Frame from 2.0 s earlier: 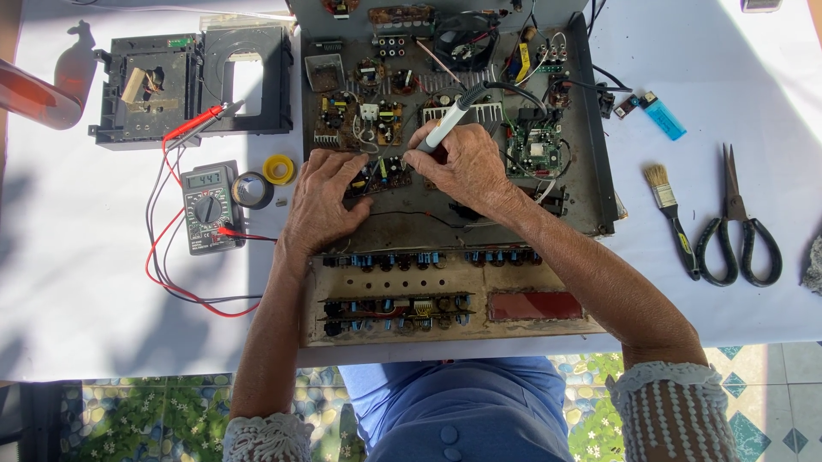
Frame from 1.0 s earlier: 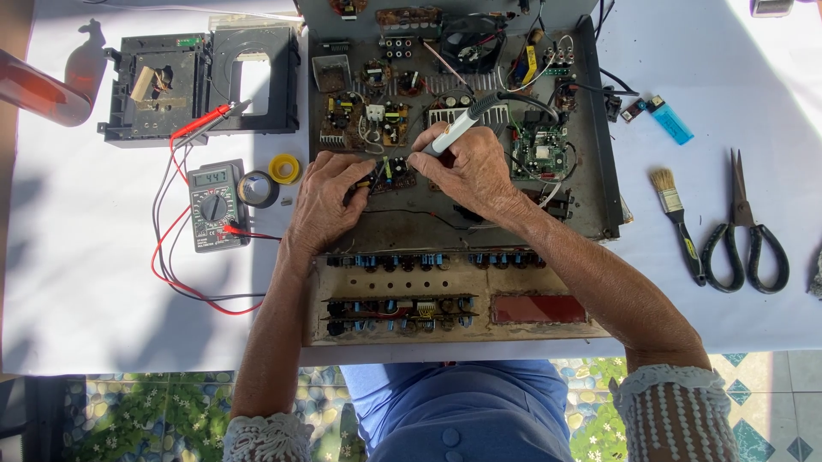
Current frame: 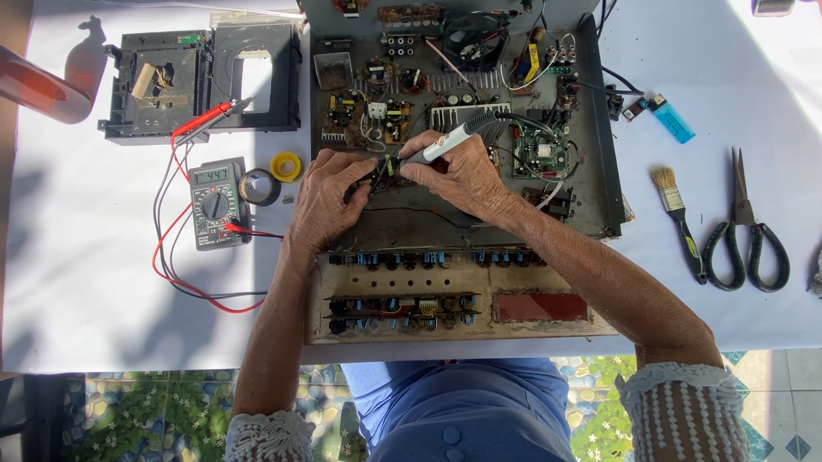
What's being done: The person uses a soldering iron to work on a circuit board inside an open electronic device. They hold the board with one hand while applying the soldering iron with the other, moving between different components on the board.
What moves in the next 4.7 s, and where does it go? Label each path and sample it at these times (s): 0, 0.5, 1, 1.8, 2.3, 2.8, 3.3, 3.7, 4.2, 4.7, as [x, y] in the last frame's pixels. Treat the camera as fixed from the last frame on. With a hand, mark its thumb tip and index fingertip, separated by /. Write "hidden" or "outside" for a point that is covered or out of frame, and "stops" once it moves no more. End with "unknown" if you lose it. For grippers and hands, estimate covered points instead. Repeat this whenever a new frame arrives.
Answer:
right hand: [404, 159]/[406, 144] [403, 159]/[405, 145] [407, 157]/[408, 143] [404, 156]/[403, 144] [403, 161]/[402, 150] [405, 161]/[403, 152] [414, 157]/[407, 153] [415, 152]/[409, 148] [415, 152]/[412, 146] [423, 142]/[417, 140]

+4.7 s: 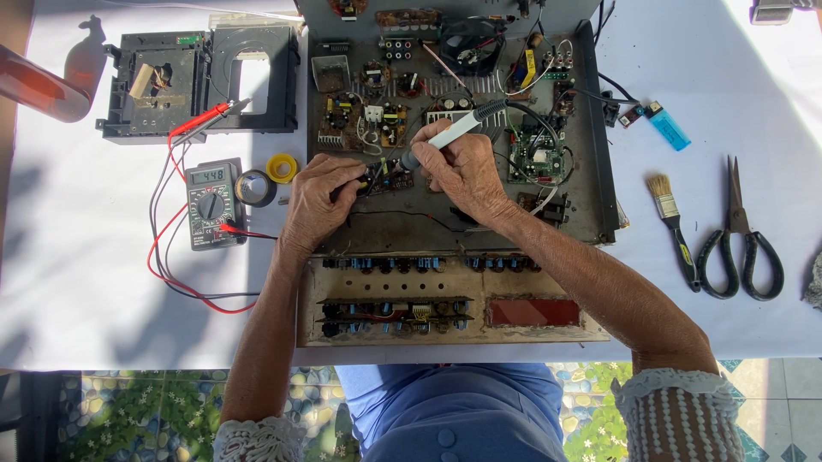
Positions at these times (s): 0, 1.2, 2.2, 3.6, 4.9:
right hand: [418, 145]/[413, 143] [413, 151]/[411, 148] [412, 151]/[411, 147] [401, 158]/[405, 142] [401, 154]/[408, 147]

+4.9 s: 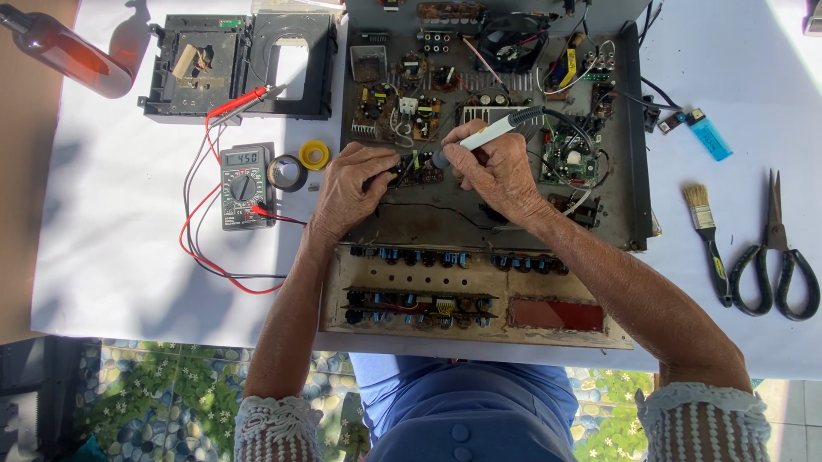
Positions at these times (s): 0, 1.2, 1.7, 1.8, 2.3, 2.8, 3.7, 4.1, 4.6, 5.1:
white and grey soldering iron: [465, 145] [467, 144] [470, 142] [472, 142] [493, 122] [487, 140] [492, 144] [493, 144] [491, 145] [484, 150]
right hand: [437, 146]/[444, 141] [449, 145]/[448, 143] [453, 138]/[449, 142] [454, 134]/[451, 140] [477, 120]/[473, 111] [462, 127]/[460, 122] [462, 128]/[462, 128] [460, 131]/[466, 135] [469, 130]/[463, 130] [461, 134]/[462, 133]

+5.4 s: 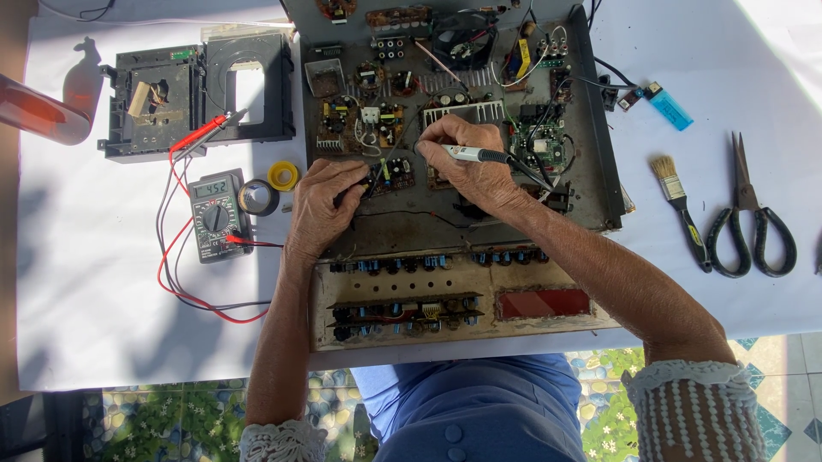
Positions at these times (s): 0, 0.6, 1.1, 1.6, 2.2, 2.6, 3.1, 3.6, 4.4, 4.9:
white and grey soldering iron: [448, 151] [459, 146] [457, 150] [460, 151] [460, 149] [459, 149] [459, 148] [459, 149] [540, 96] [664, 21]
right hand: [424, 139]/[424, 139] [432, 136]/[431, 133] [424, 132]/[424, 130] [428, 135]/[427, 132] [424, 131]/[421, 128] [424, 130]/[421, 125] [424, 127]/[420, 122] [426, 129]/[421, 124] [513, 81]/[509, 73] [656, 6]/[644, 7]

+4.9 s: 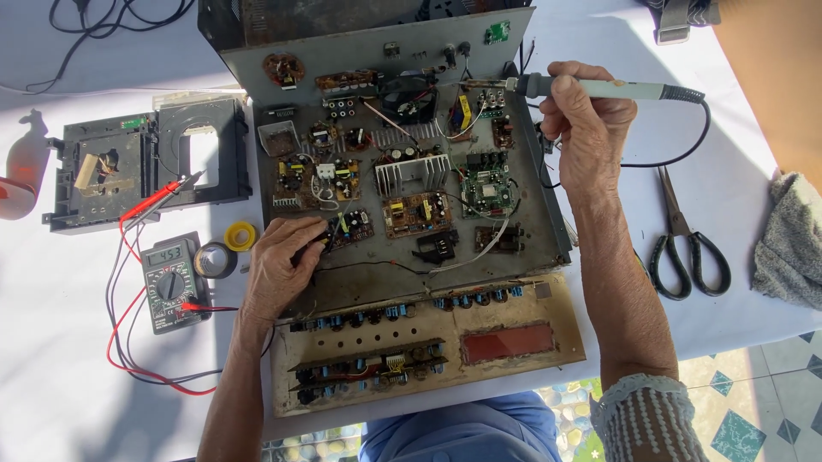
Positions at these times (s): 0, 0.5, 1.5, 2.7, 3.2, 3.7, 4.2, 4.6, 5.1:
white and grey soldering iron: [572, 87] [626, 68] [576, 30] [542, 87] [560, 69] [561, 68] [568, 61] stops
left hand: [323, 241]/[325, 222] [373, 149]/[384, 117] [469, 32]/[479, 9] [468, 21]/[467, 25] [468, 18]/[468, 22] [469, 21]/[470, 20] [467, 21]/[470, 21] [471, 18]/[472, 19] [451, 48]/[457, 6]
right hand: [562, 76]/[555, 75] [635, 49]/[617, 43] [566, 19]/[559, 25] [526, 78]/[536, 59] [545, 65]/[553, 52] [546, 62]/[555, 51] [552, 52]/[558, 45] [555, 50]/[560, 44] [564, 48]/[562, 43]

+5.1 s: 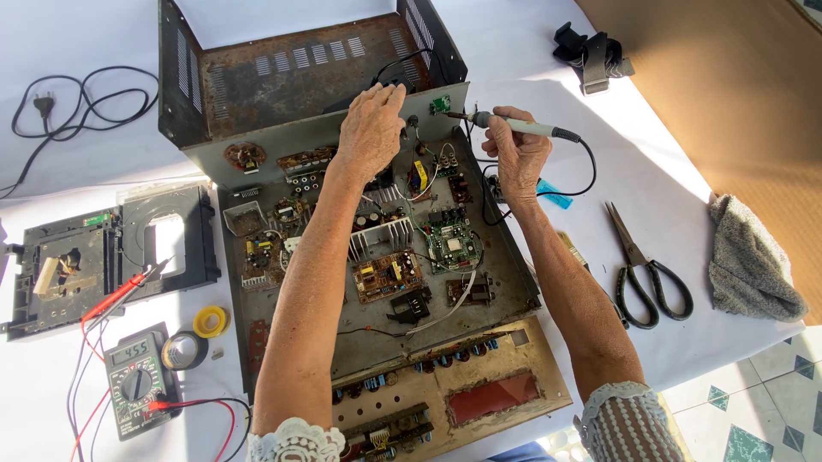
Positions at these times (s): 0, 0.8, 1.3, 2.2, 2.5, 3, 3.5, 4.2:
white and grey soldering iron: [506, 123] [497, 175] [522, 186] [542, 271] [557, 281] [557, 279] [497, 250] [477, 243]
left hand: [400, 121]/[401, 86] [301, 337]/[306, 299] [319, 415]/[314, 365] [330, 426]/[319, 384] [330, 424]/[321, 383] [334, 410]/[321, 383] [336, 408]/[324, 379] [411, 329]/[407, 307]
right hand: [497, 118]/[495, 112] [480, 172]/[480, 174] [511, 177]/[501, 183] [529, 276]/[515, 252] [547, 289]/[536, 255] [516, 291]/[510, 278] [477, 258]/[481, 270] [453, 264]/[455, 254]

